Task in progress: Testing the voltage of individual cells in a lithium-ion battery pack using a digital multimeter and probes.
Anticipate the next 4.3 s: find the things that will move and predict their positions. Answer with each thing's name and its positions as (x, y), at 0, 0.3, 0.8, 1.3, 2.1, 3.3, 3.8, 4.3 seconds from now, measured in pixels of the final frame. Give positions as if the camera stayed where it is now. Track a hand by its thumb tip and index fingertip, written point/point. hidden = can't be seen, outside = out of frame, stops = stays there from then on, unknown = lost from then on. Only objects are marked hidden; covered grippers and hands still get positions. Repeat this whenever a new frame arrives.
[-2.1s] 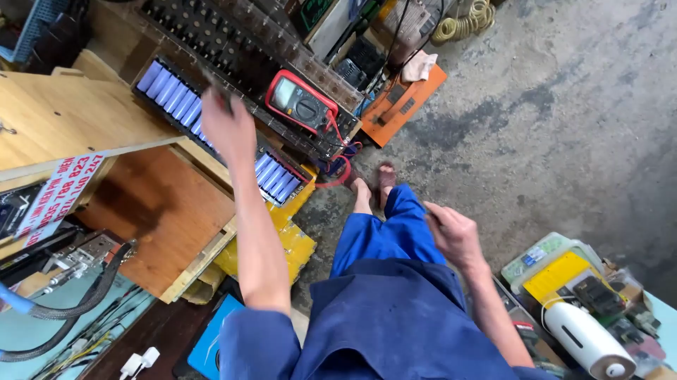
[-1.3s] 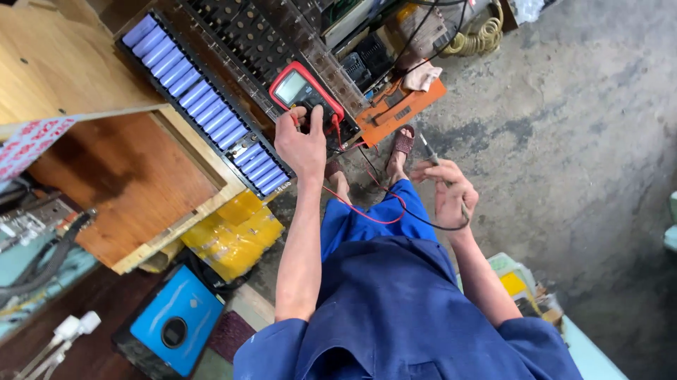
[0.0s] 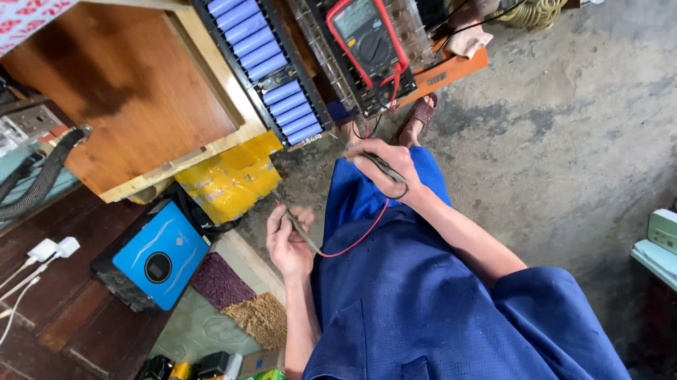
red multimeter probe: (299, 228) (292, 203) (265, 170) (263, 169) (263, 165) (258, 165) (247, 156) (248, 155)
black multimeter probe: (381, 166) (366, 146) (360, 139) (361, 140) (368, 138) (366, 133) (360, 126) (361, 125)
left hand: (286, 219)/(281, 208) (294, 184)/(273, 185) (273, 161)/(270, 151) (272, 159)/(273, 149) (270, 157)/(271, 151) (268, 152)/(268, 146) (255, 146)/(261, 140) (254, 146)/(259, 141)
right hand: (354, 158)/(347, 149) (349, 141)/(344, 128) (342, 132)/(336, 122) (345, 134)/(338, 127) (346, 129)/(337, 122) (345, 127)/(337, 122) (339, 119)/(332, 114) (343, 116)/(335, 112)

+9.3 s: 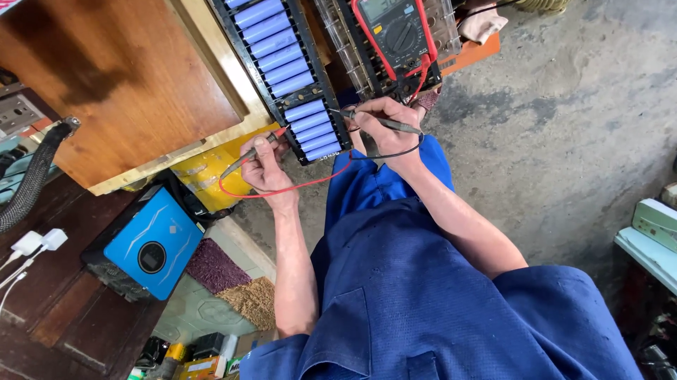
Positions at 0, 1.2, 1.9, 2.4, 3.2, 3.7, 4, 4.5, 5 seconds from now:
red multimeter probe: (252, 153) (248, 146) (272, 142) (299, 133) (288, 100) (285, 83) (276, 91) (270, 140) (296, 133)
black multimeter probe: (382, 122) (377, 119) (391, 122) (362, 134) (358, 126) (355, 110) (350, 110) (366, 109) (374, 123)
purple lithium-ion cell: (304, 110) (304, 110) (304, 110) (321, 100) (320, 94) (316, 83) (339, 83) (369, 76) (377, 106)
left hand: (258, 140)/(267, 136) (261, 128)/(271, 129) (275, 126)/(279, 109) (308, 112)/(298, 106) (317, 97)/(261, 91) (307, 85)/(253, 76) (289, 96)/(258, 77) (318, 134)/(255, 129) (314, 133)/(274, 133)
right hand: (356, 112)/(355, 108) (350, 109)/(349, 107) (353, 108)/(351, 97) (336, 131)/(342, 117) (331, 125)/(338, 114) (328, 108)/(335, 98) (320, 113)/(325, 89) (334, 100)/(339, 81) (349, 113)/(353, 99)

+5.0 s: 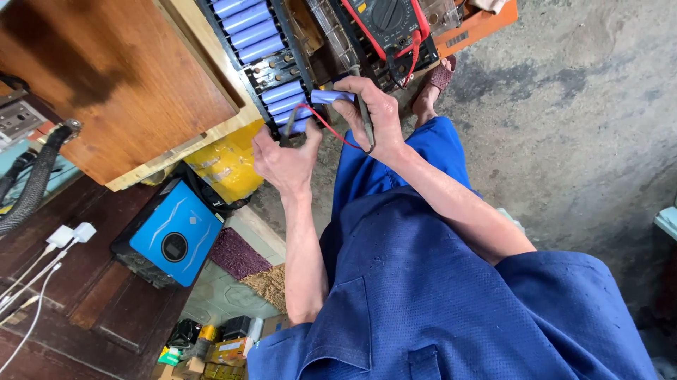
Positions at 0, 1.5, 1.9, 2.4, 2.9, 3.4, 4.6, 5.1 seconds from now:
red multimeter probe: (289, 125) (268, 79) (284, 66) (272, 80) (283, 79) (283, 77) (314, 180) (348, 148)
black multimeter probe: (363, 111) (357, 123) (355, 118) (356, 120) (353, 122) (353, 122) (361, 130) (394, 166)
purple lithium-ion cell: (332, 97) (328, 116) (328, 115) (327, 115) (322, 114) (322, 114) (306, 120) (306, 120)
left hand: (308, 123)/(267, 125) (299, 73)/(240, 72) (311, 68)/(277, 67) (306, 78)/(255, 66) (299, 66)/(255, 87) (299, 66)/(253, 85) (320, 171)/(316, 164) (318, 157)/(290, 107)
right hand: (336, 102)/(339, 86) (328, 117)/(329, 107) (328, 119)/(332, 108) (327, 116)/(330, 106) (335, 117)/(332, 113) (335, 118)/(333, 117) (332, 137)/(333, 128) (367, 162)/(356, 146)

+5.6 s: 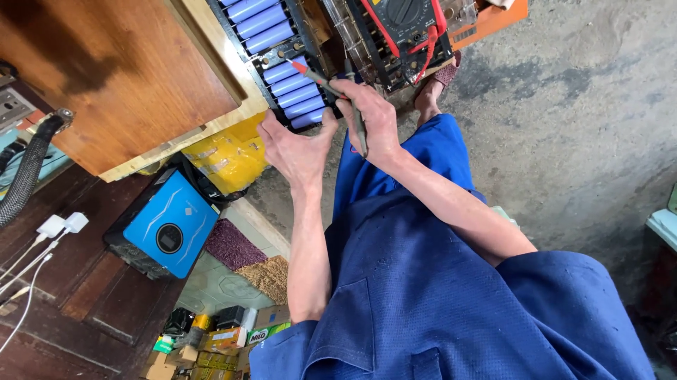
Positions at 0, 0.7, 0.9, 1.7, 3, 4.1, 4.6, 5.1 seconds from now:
red multimeter probe: (317, 79) (316, 75) (318, 77) (166, 53) outside outside outside outside
black multimeter probe: (358, 123) (360, 119) (361, 121) (329, 78) outside outside outside outside
black battery holder with purple cells: (264, 30) (265, 28) (263, 25) (247, 1) (261, 14) stops
purple lithium-ion cell: (309, 118) (315, 116) (319, 117) (324, 132) stops
left hand: (328, 112)/(269, 106) (314, 115)/(272, 101) (308, 115)/(278, 104) (165, 34)/(159, 8) outside outside outside outside
right hand: (341, 99)/(335, 81) (338, 96)/(333, 80) (340, 98)/(334, 83) (308, 72)/(309, 31) outside outside outside outside

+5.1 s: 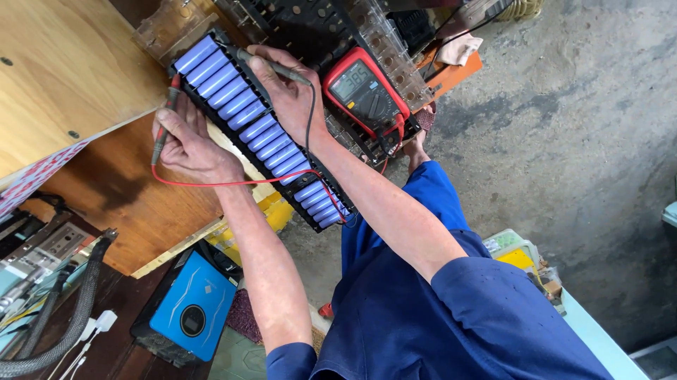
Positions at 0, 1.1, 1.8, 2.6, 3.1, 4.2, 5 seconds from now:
red multimeter probe: (167, 116) (179, 129) (177, 128) (186, 137) (186, 138) (188, 137) (198, 148)
black multimeter probe: (276, 68) (282, 79) (287, 79) (290, 94) (292, 93) (297, 97) (304, 107)
left hand: (162, 117)/(182, 96) (175, 131)/(183, 111) (175, 126)/(186, 110) (182, 138)/(189, 120) (181, 139)/(194, 120) (186, 135)/(204, 116) (193, 147)/(204, 133)
right hand: (253, 64)/(248, 47) (263, 76)/(256, 63) (263, 75)/(258, 61) (272, 89)/(264, 74) (273, 88)/(266, 75) (276, 88)/(270, 76) (289, 99)/(280, 90)

